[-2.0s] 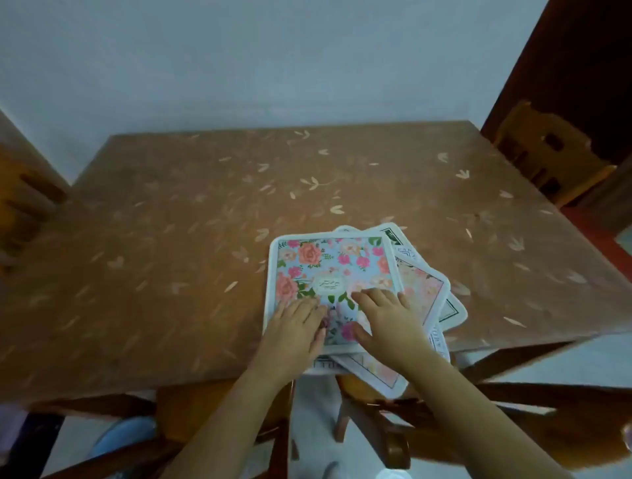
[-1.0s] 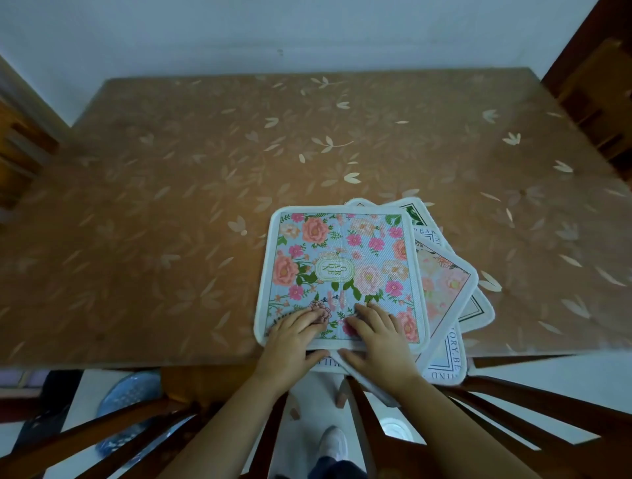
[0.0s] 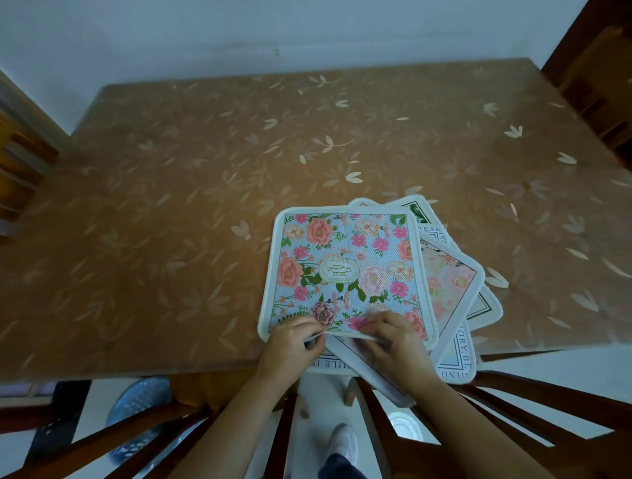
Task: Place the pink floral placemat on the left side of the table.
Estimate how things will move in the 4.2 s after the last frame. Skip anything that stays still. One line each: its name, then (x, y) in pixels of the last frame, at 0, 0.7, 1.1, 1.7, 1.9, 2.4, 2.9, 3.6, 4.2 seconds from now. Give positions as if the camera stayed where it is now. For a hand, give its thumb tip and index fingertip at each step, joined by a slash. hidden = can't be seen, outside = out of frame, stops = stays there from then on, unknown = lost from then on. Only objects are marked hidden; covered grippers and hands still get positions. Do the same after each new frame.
light blue placemat with pink roses: (339, 269) (239, 265) (163, 267) (149, 267) (146, 268) (134, 272) (111, 273) (142, 272) (151, 273)
left hand: (320, 335)/(325, 328) (204, 316)/(207, 312) (131, 325)/(133, 319) (120, 343)/(120, 336) (109, 345)/(110, 334) (92, 343)/(93, 334) (98, 339)/(99, 331) (119, 335)/(118, 328) (153, 336)/(150, 331)
right hand: (359, 340)/(359, 332) (248, 318)/(254, 311) (174, 321)/(179, 315) (162, 336)/(165, 327) (159, 334)/(159, 327) (166, 330)/(163, 323) (133, 335)/(128, 329) (190, 321)/(184, 313) (157, 330)/(167, 330)

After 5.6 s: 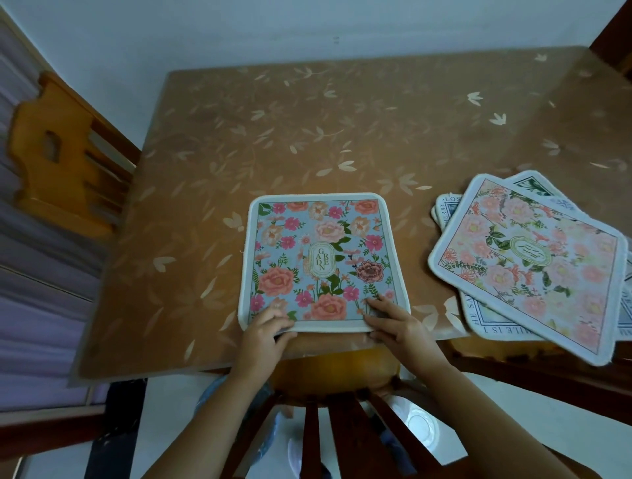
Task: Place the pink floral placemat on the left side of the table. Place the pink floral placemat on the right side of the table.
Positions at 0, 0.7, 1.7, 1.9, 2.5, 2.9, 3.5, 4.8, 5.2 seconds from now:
light blue placemat with pink roses: (321, 260) (316, 246) stops
left hand: (291, 337)/(292, 327) (289, 323)/(289, 316) (289, 326)/(289, 321) (293, 328)/(298, 309) (309, 292)/(304, 261) (295, 257)/(287, 229) (289, 221)/(270, 199) (367, 318)/(364, 291) (457, 313)/(460, 290)
right hand: (373, 332)/(365, 316) (371, 313)/(368, 302) (371, 323)/(372, 317) (364, 322)/(360, 303) (326, 294)/(330, 255) (326, 253)/(334, 222) (317, 206)/(328, 181) (428, 338)/(431, 307) (517, 324)/(525, 293)

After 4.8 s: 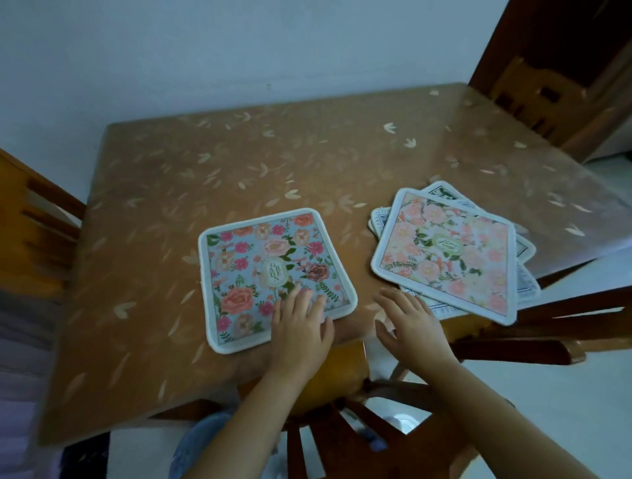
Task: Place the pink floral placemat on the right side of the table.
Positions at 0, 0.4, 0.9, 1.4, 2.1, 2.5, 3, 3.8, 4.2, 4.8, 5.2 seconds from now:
pink floral placemat: (446, 244) (446, 244) (446, 244) (446, 244) (439, 247) (453, 245) (502, 238) (572, 177) outside outside (608, 100)
left hand: (326, 319)/(320, 297) (396, 302)/(396, 282) (441, 290)/(442, 274) (445, 301)/(440, 285) (454, 281)/(455, 275) (497, 265)/(498, 259) (584, 245)/(581, 242) outside outside outside outside
right hand: (378, 326)/(376, 300) (441, 301)/(442, 275) (469, 281)/(461, 261) (455, 310)/(449, 280) (475, 282)/(470, 280) (523, 263)/(517, 259) (609, 236)/(602, 235) outside outside outside outside

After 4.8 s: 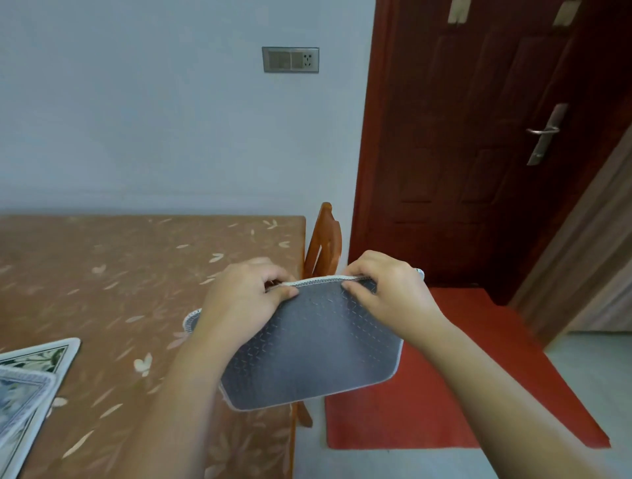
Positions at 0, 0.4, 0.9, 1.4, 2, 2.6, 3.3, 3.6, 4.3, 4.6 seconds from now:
pink floral placemat: (311, 341) (286, 272) (285, 271) (232, 264) (151, 230) (204, 287) (205, 294) (209, 289) (221, 267) (222, 265)
left hand: (296, 286)/(298, 286) (267, 237)/(272, 234) (248, 230)/(245, 231) (184, 230)/(180, 227) (121, 226)/(121, 225) (237, 294)/(234, 291) (253, 302)/(248, 299) (257, 303)/(250, 300) (258, 264)/(257, 259) (259, 280)/(256, 276)
right hand: (345, 280)/(341, 278) (310, 227)/(307, 227) (279, 215)/(276, 215) (215, 215)/(212, 215) (152, 206)/(149, 207) (240, 271)/(239, 272) (254, 281)/(253, 281) (254, 270)/(252, 270) (257, 262)/(255, 262) (262, 247)/(259, 247)

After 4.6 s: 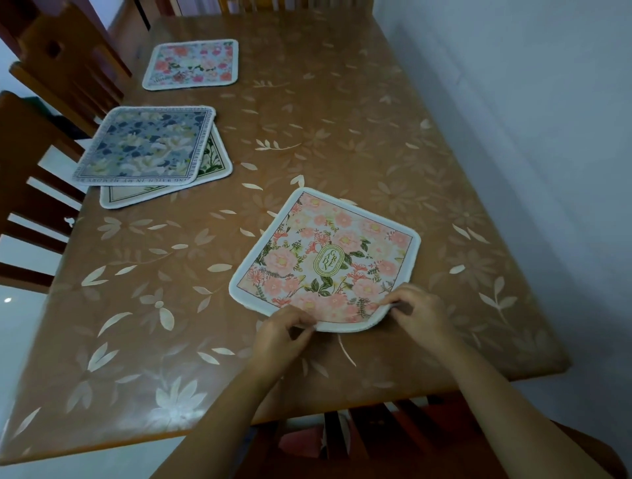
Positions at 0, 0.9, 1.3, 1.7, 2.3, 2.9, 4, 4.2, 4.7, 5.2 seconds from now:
pink floral placemat: (329, 260) (340, 263) (339, 264) (303, 262) (299, 263) (319, 271) (319, 271) (324, 273) (330, 275) (330, 275)
left hand: (311, 329)/(312, 324) (320, 317)/(321, 312) (288, 324)/(290, 314) (277, 343)/(279, 335) (273, 356)/(275, 348) (289, 362)/(288, 357) (285, 365)/(283, 361) (291, 369)/(289, 365) (294, 369)/(290, 367) (288, 372)/(286, 366)
right hand: (393, 310)/(385, 304) (352, 322)/(345, 313) (362, 342)/(357, 335) (371, 333)/(362, 322) (367, 333)/(365, 330) (389, 349)/(385, 345) (392, 346)/(392, 342) (400, 350)/(398, 345) (410, 348)/(404, 347) (415, 351)/(412, 348)

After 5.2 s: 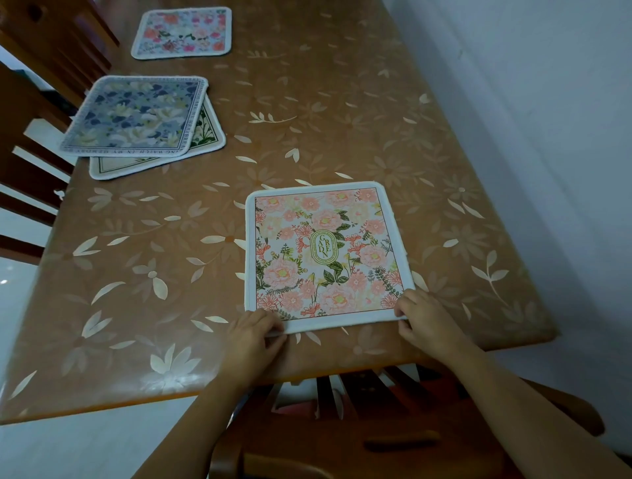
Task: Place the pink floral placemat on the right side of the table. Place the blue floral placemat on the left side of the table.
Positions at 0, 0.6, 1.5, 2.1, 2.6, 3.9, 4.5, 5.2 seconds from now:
left hand: (280, 340)/(278, 334) (284, 350)/(280, 347) (310, 313)/(298, 278) (307, 247)/(300, 221) (297, 223)/(280, 201) (256, 325)/(250, 301) outside outside
right hand: (406, 320)/(403, 317) (408, 326)/(405, 322) (338, 313)/(347, 279) (320, 251)/(329, 218) (330, 222)/(340, 193) (305, 307)/(318, 284) outside outside

